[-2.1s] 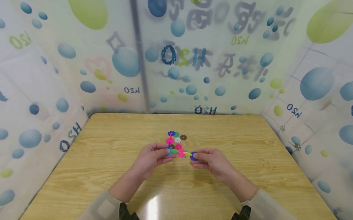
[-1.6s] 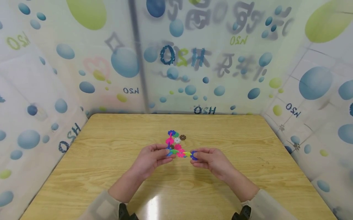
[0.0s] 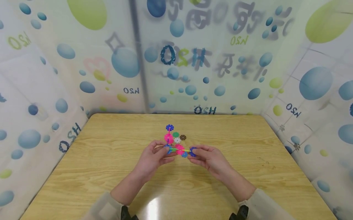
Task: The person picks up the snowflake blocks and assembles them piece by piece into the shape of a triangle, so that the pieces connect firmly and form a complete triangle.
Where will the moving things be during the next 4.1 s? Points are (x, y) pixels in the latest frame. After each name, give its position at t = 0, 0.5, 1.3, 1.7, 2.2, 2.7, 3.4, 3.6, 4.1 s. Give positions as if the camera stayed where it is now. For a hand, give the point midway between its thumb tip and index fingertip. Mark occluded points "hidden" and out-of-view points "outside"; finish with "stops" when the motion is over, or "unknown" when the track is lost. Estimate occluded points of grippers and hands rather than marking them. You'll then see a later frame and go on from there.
left hand: (165, 146) (166, 139) (172, 143) (172, 143) (176, 149) (177, 152) (175, 150) (177, 151) (177, 154)

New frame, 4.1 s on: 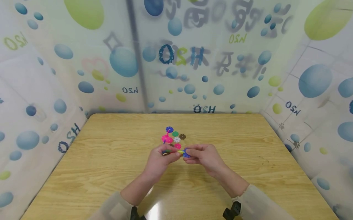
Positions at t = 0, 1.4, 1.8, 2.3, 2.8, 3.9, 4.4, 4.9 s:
multicolored snowflake block assembly: (169, 144) (173, 142) (172, 138) (168, 139) (167, 140) (161, 139) (165, 140) (171, 142)
light blue snowflake block: hidden hidden hidden hidden hidden (183, 153) (188, 156) (191, 159)
left hand: (176, 153) (172, 139) (168, 139) (169, 142) (169, 143) (159, 139) (163, 140) (167, 142)
right hand: (183, 150) (185, 147) (182, 149) (179, 153) (177, 154) (180, 153) (185, 157) (188, 159)

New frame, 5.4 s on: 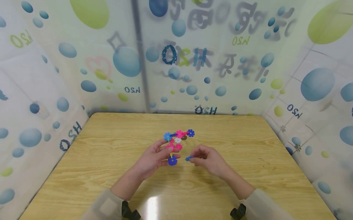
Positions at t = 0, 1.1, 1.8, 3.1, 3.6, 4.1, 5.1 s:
multicolored snowflake block assembly: (174, 143) (174, 143) (174, 143) (169, 140) (168, 138) stops
light blue snowflake block: (189, 159) (185, 159) (185, 159) (181, 160) (182, 159) stops
left hand: (170, 144) (170, 143) (169, 143) (167, 140) (166, 140) stops
right hand: (187, 158) (183, 159) (182, 159) (179, 164) (180, 162) stops

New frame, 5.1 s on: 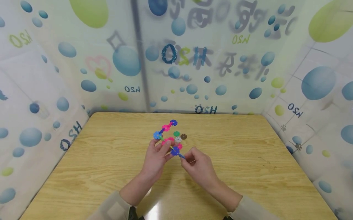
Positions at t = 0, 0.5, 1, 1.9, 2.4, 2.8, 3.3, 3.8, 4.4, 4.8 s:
multicolored snowflake block assembly: (166, 138) (168, 139) (162, 146) (157, 156) stops
light blue snowflake block: (181, 156) (182, 158) (181, 164) (185, 165) (187, 165) (187, 165) (187, 165) (187, 165) (187, 166) (187, 163)
left hand: (164, 139) (165, 140) (164, 149) (173, 163) (175, 162) stops
right hand: (180, 160) (180, 161) (179, 167) (179, 167) (181, 168) stops

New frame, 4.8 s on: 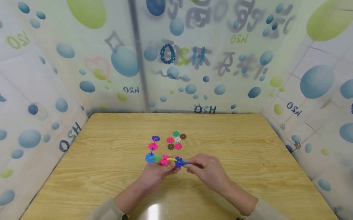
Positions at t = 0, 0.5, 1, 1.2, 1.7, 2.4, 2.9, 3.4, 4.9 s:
multicolored snowflake block assembly: (159, 155) (158, 153) (158, 153) (157, 154) (157, 153) (159, 152) (158, 148) (164, 146) (162, 141)
light blue snowflake block: (186, 163) (185, 161) (186, 161) (186, 161) (185, 159) (187, 158) (185, 156) (182, 158) (166, 167)
left hand: (175, 161) (173, 159) (173, 159) (173, 159) (172, 157) (174, 157) (171, 153) (170, 151) (165, 151)
right hand: (182, 167) (182, 165) (182, 163) (183, 163) (183, 162) (183, 162) (181, 158) (180, 161) (188, 156)

